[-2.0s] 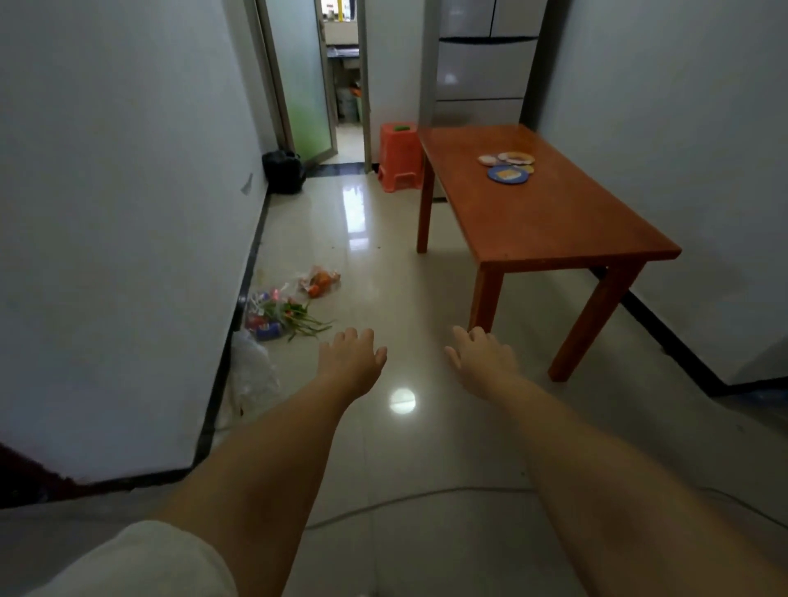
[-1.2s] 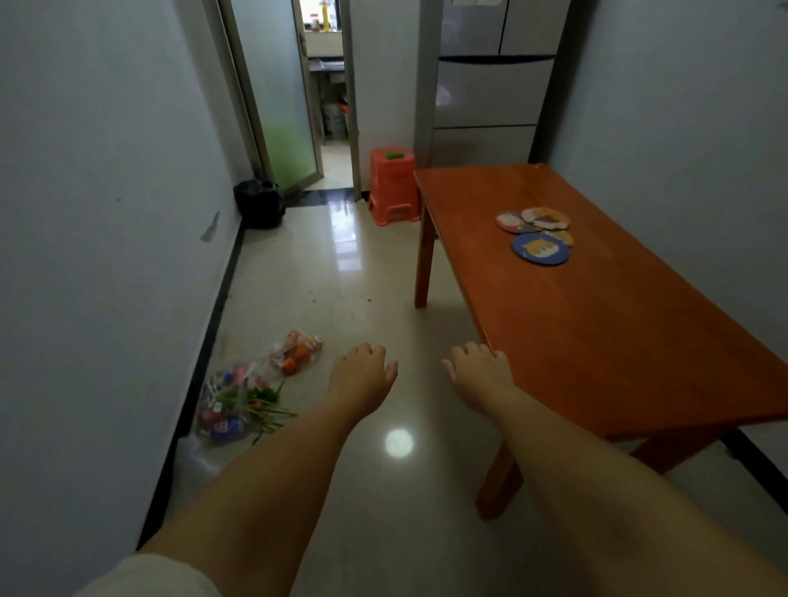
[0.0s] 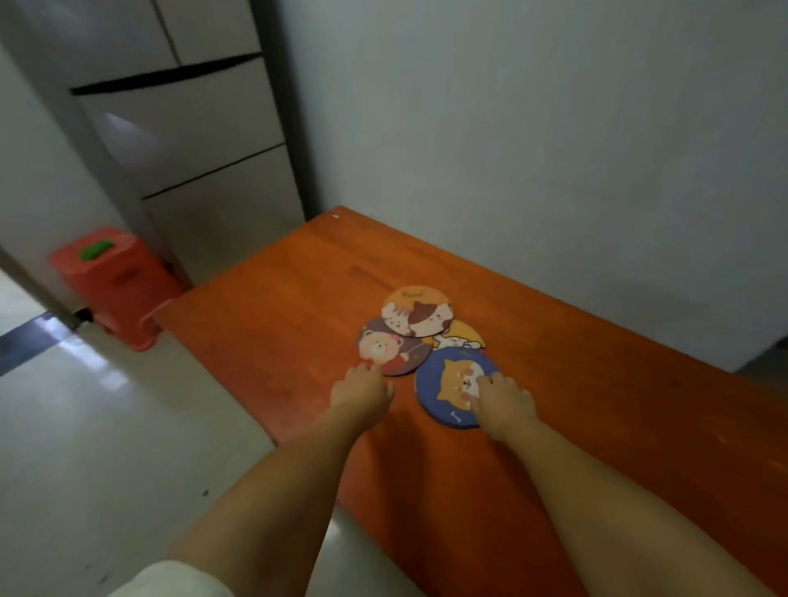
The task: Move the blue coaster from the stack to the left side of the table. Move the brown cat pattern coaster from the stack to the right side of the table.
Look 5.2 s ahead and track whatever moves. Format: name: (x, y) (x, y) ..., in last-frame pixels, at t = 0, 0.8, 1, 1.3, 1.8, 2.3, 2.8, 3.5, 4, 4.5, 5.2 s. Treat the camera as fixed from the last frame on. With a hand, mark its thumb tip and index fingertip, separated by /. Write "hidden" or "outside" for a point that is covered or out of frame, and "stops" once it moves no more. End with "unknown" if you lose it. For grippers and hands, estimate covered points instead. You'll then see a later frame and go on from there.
blue dog coaster: (457, 386) (456, 385) (458, 383) (459, 375) (400, 357) (271, 323) (249, 318) (267, 327) stops
orange Meow cat coaster: (417, 310) (417, 310) (417, 310) (417, 310) (417, 310) (417, 310) (417, 310) (417, 310) (417, 310) (413, 306) (467, 429)
left hand: (389, 380)/(376, 372) (412, 371)/(409, 366) (419, 375)/(413, 372) (421, 372)/(426, 376) (363, 343)/(366, 348) (244, 312)/(230, 312) (236, 301)/(222, 298) (255, 308)/(253, 309) (355, 299)/(352, 298) (386, 304)/(377, 300) (436, 403)/(422, 398)
right hand: (471, 394)/(480, 377) (497, 385)/(500, 383) (496, 383)/(499, 383) (501, 371)/(503, 370) (440, 355)/(445, 357) (309, 326)/(310, 325) (283, 329)/(285, 330) (311, 332)/(326, 341) (427, 335)/(421, 344) (448, 321)/(446, 326) (526, 473)/(527, 478)

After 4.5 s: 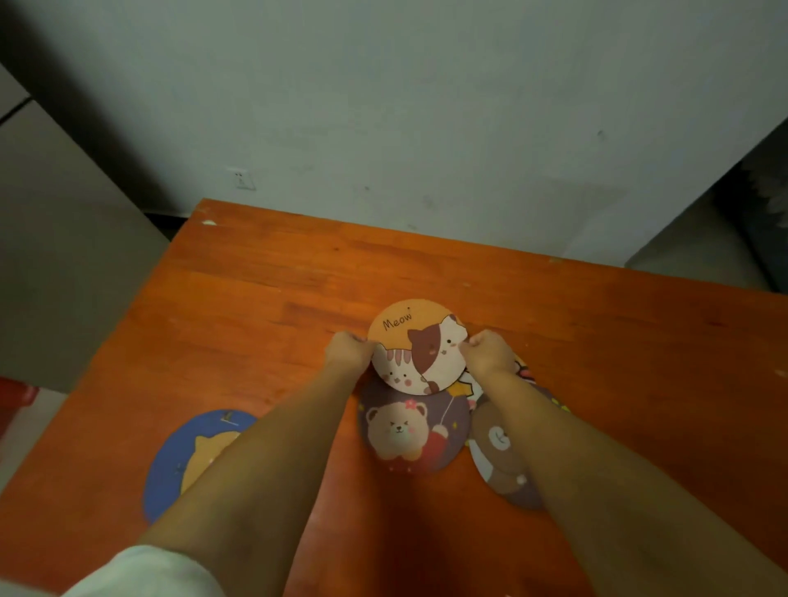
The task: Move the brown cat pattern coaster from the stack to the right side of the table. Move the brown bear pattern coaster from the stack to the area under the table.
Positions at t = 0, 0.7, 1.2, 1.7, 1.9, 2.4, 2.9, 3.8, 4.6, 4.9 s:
orange Meow cat coaster: (419, 346) (608, 530) outside outside outside stops
brown bear and sun coaster: (507, 450) (507, 450) (507, 450) (507, 450) (507, 450) (526, 444) (636, 471) outside outside outside
left hand: (371, 345)/(363, 354) (533, 499)/(530, 518) (661, 595)/outside (644, 581)/(617, 557) (548, 500)/(544, 507) (456, 437)/(464, 449) (575, 442)/(562, 431) outside outside outside
right hand: (464, 342)/(473, 357) (677, 544)/(674, 543) outside outside (706, 518)/(698, 509) (572, 434)/(574, 437) (696, 470)/(696, 474) outside outside outside

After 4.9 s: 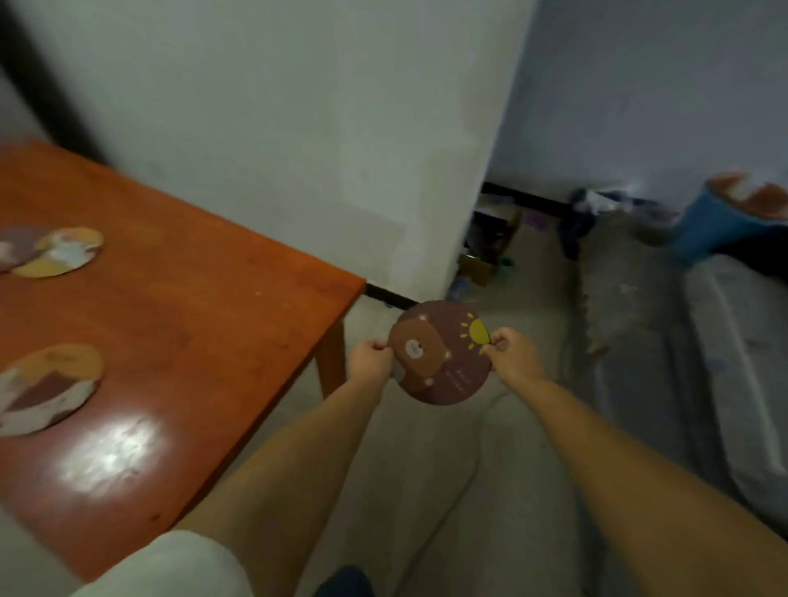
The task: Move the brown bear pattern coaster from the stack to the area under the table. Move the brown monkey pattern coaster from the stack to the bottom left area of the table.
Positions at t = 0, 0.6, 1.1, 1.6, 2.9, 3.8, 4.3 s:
brown bear and sun coaster: (440, 352) (261, 330) (237, 358) (233, 351) stops
purple-brown coaster with pink monkey-like animal: (15, 247) (15, 247) (15, 247) (15, 247) (15, 247) (30, 241) (27, 229)
left hand: (388, 356)/(393, 357) (215, 357)/(218, 356) (202, 382)/(191, 392) (220, 284)/(205, 288) (168, 205)/(175, 208) (45, 266)/(46, 246) (46, 256)/(48, 250)
right hand: (483, 352)/(484, 350) (294, 310)/(297, 305) (260, 330)/(267, 326) (283, 252)/(294, 252) (204, 170)/(213, 175) (20, 229)/(27, 233) (14, 227)/(12, 207)

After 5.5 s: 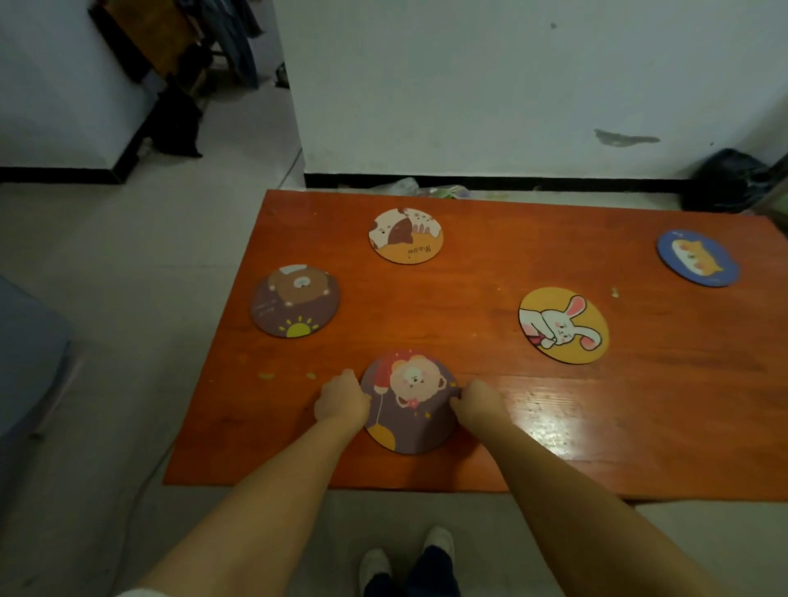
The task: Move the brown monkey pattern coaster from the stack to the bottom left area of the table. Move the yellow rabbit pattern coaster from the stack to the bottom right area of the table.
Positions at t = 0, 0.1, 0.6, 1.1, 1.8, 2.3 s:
purple-brown coaster with pink monkey-like animal: (409, 401) (412, 400) (432, 403) stops
yellow rabbit coaster: (563, 325) (563, 325) (563, 325) (560, 328) (691, 388) outside
left hand: (364, 390)/(351, 385) (365, 386)/(350, 372) (473, 318)/(477, 322) (518, 314)/(513, 316) (639, 362)/(641, 365) (739, 394)/(767, 398)
right hand: (454, 397)/(462, 407) (456, 392)/(473, 385) (585, 345)/(587, 352) (598, 329)/(607, 330) (734, 385)/(761, 391) outside

